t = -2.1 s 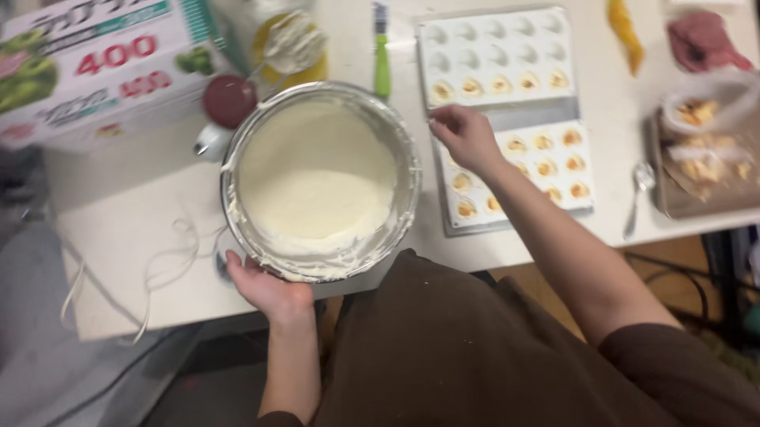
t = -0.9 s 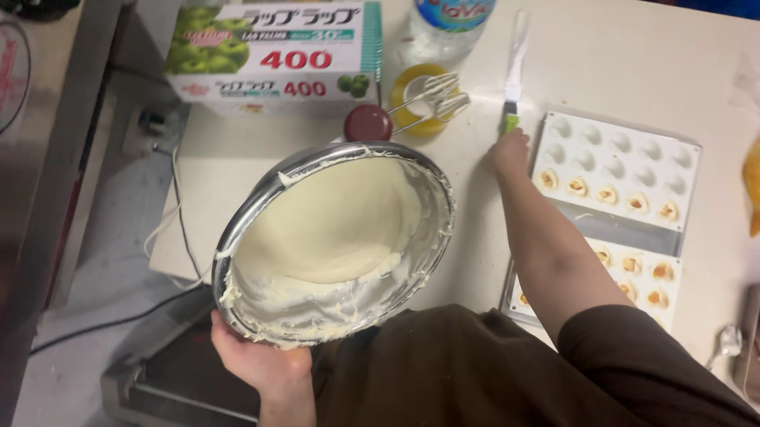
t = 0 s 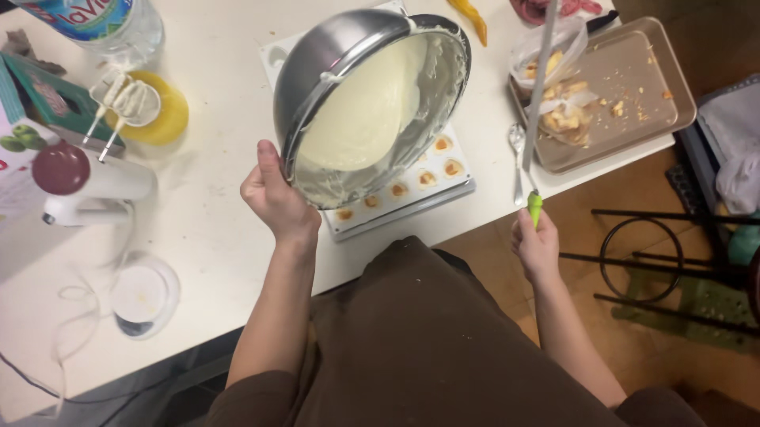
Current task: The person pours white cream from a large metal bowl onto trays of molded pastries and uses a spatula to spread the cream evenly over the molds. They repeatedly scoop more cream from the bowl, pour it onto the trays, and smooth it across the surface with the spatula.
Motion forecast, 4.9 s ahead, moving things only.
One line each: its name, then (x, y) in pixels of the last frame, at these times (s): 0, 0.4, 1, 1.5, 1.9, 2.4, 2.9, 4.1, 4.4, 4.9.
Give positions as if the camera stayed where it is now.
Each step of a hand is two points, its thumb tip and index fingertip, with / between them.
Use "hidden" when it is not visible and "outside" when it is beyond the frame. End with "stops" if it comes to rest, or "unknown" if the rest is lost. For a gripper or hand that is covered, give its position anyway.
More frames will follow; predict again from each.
large metal mixing bowl: (370, 107) (397, 93) (421, 71) (428, 60) (439, 58) (407, 72) (339, 102) (262, 99) (263, 98) (329, 69)
green-handled offset spatula: (534, 119) (514, 110) (538, 91) (543, 88) (552, 84) (544, 86) (532, 91) (516, 113) (509, 115) (474, 150)
left hand: (260, 148)/(291, 180) (306, 150)/(325, 189) (328, 127)/(344, 169) (341, 117)/(357, 158) (359, 106)/(369, 144) (323, 124)/(337, 162) (253, 167)/(280, 192) (194, 181)/(207, 148) (197, 175)/(210, 142) (230, 159)/(272, 160)
right hand: (522, 211)/(523, 224) (524, 196)/(524, 205) (542, 185)/(544, 195) (547, 178)/(548, 189) (553, 177)/(555, 188) (546, 177)/(548, 189) (538, 179)/(541, 191) (525, 192)/(527, 201) (521, 192)/(523, 201) (523, 200)/(522, 202)

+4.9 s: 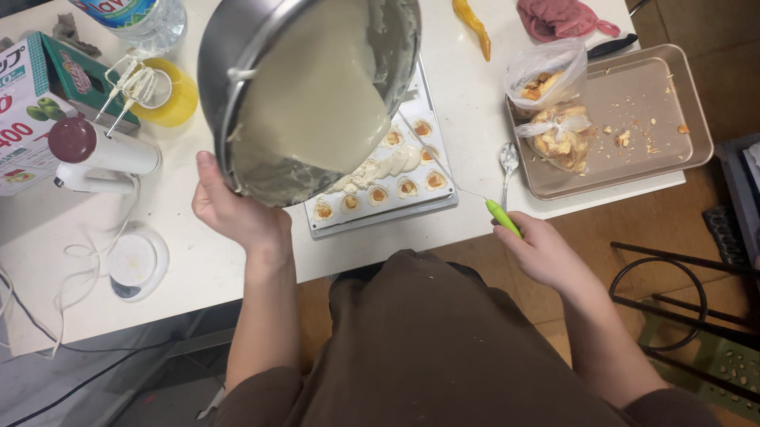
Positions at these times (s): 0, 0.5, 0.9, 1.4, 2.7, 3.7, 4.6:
large metal mixing bowl: (309, 85) (368, 76) (274, 70) (203, 167) (193, 199) stops
green-handled offset spatula: (449, 176) (422, 205) (448, 199) (443, 203) (374, 216) (416, 206) (283, 219)
left hand: (198, 162)/(239, 166) (273, 131)/(299, 172) (193, 133)/(207, 109) (168, 252)/(181, 220) (195, 261)/(214, 242) (242, 276)/(256, 286) (204, 296)/(222, 301)
right hand: (497, 230)/(498, 232) (475, 248)/(487, 252) (503, 249)/(503, 237) (468, 256)/(473, 247) (380, 281)/(393, 273) (415, 275)/(428, 270) (286, 292)/(295, 284)

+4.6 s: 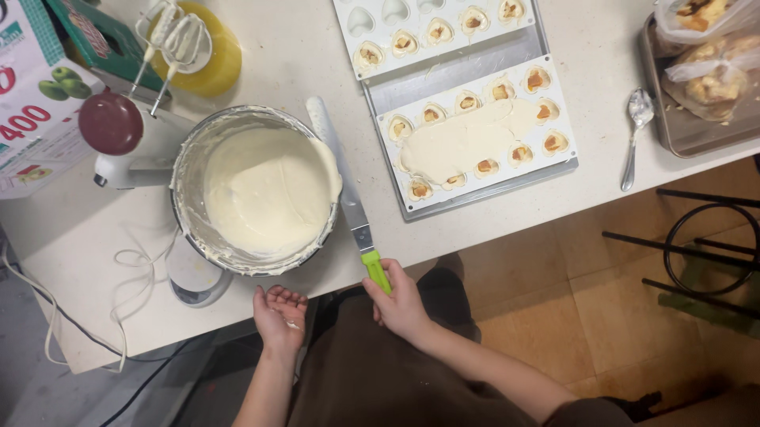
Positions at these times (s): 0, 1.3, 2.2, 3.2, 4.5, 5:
green-handled offset spatula: (349, 199) (418, 185) (546, 142) (495, 176) (432, 214) (551, 215)
left hand: (258, 288)/(278, 292) (324, 253)/(331, 262) (344, 245)/(363, 253) (328, 239)/(342, 249) (340, 239)/(352, 252) (347, 232)/(359, 246)
right hand: (366, 282)/(371, 271) (443, 259)/(452, 246) (548, 227)/(557, 218) (508, 246)/(512, 236) (450, 285)/(461, 272) (525, 285)/(540, 280)

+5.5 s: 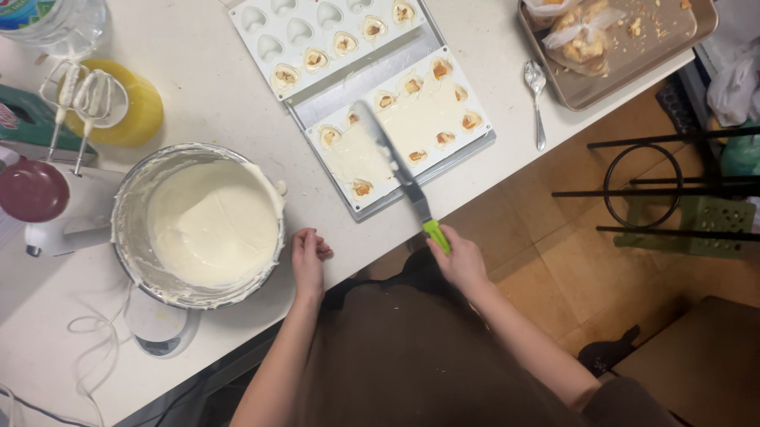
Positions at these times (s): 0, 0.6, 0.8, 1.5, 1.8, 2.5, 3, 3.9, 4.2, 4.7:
green-handled offset spatula: (403, 178) (487, 157) (488, 149) (481, 172) (512, 189) (479, 173) (474, 181) (423, 157) (391, 179) (413, 184)
left hand: (310, 232)/(316, 231) (299, 233)/(310, 229) (302, 232)/(313, 228) (279, 232)/(291, 228) (273, 230)/(286, 226) (288, 227)/(304, 222) (295, 222)/(312, 217) (287, 230)/(300, 224) (288, 230)/(300, 224) (295, 222)/(309, 216)
right hand: (430, 241)/(439, 227) (494, 225)/(510, 214) (498, 219)/(503, 211) (511, 228)/(513, 215) (541, 248)/(535, 241) (501, 240)/(499, 232) (491, 246)/(494, 237) (472, 206)/(463, 208) (455, 217)/(447, 221) (476, 230)/(466, 224)

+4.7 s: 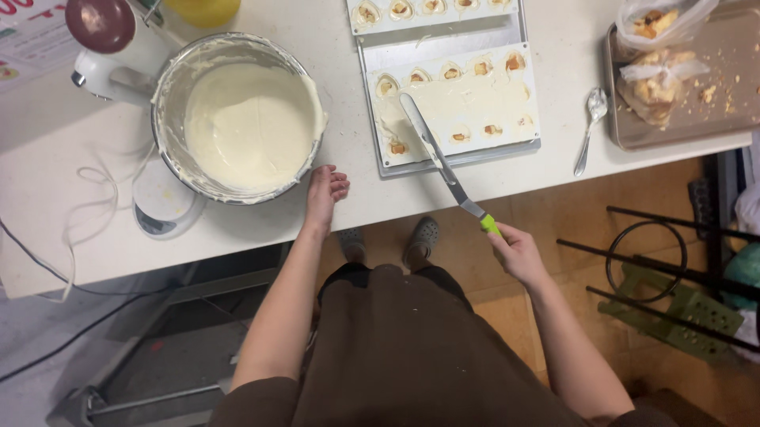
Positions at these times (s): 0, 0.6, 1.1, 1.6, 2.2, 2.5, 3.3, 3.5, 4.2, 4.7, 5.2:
green-handled offset spatula: (445, 170) (464, 151) (476, 147) (529, 146) (449, 200) (471, 185) (448, 200) (466, 196) (442, 206) (424, 202) (493, 204)
left hand: (324, 162)/(337, 163) (320, 161)/(332, 159) (302, 177)/(308, 171) (296, 173)/(306, 169) (314, 169)/(329, 166) (325, 166)/(339, 166) (330, 165)/(344, 165) stops
right hand: (489, 232)/(481, 225) (513, 199)/(515, 183) (538, 169)/(534, 154) (590, 184)/(586, 167) (482, 260)/(483, 250) (487, 246)/(494, 236) (488, 245)/(489, 231) (503, 252)/(506, 236) (464, 260)/(479, 244) (440, 270)/(453, 252) (489, 266)/(504, 251)

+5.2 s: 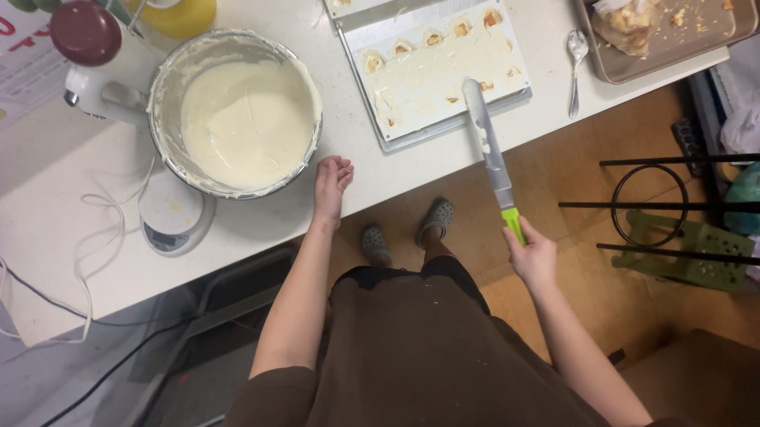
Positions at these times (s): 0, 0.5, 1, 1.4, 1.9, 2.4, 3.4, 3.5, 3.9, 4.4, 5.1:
green-handled offset spatula: (495, 166) (496, 163) (510, 155) (493, 148) (476, 115) (435, 131) (472, 163) (465, 161) (416, 176) (415, 162) (488, 141)
left hand: (329, 154)/(342, 152) (325, 153)/(338, 151) (307, 163)/(320, 161) (299, 169)/(309, 166) (300, 169)/(310, 167) (317, 167)/(329, 166) (324, 165)/(339, 163) (325, 165)/(338, 163) (328, 169)/(341, 168) stops
right hand: (503, 227)/(514, 210) (508, 220)/(515, 204) (529, 211)/(532, 194) (531, 203)/(532, 187) (516, 160)/(509, 154) (472, 181)/(467, 182) (527, 204)/(525, 185) (514, 208)/(519, 188) (448, 238)/(453, 224) (434, 223)/(441, 212) (482, 205)/(494, 197)

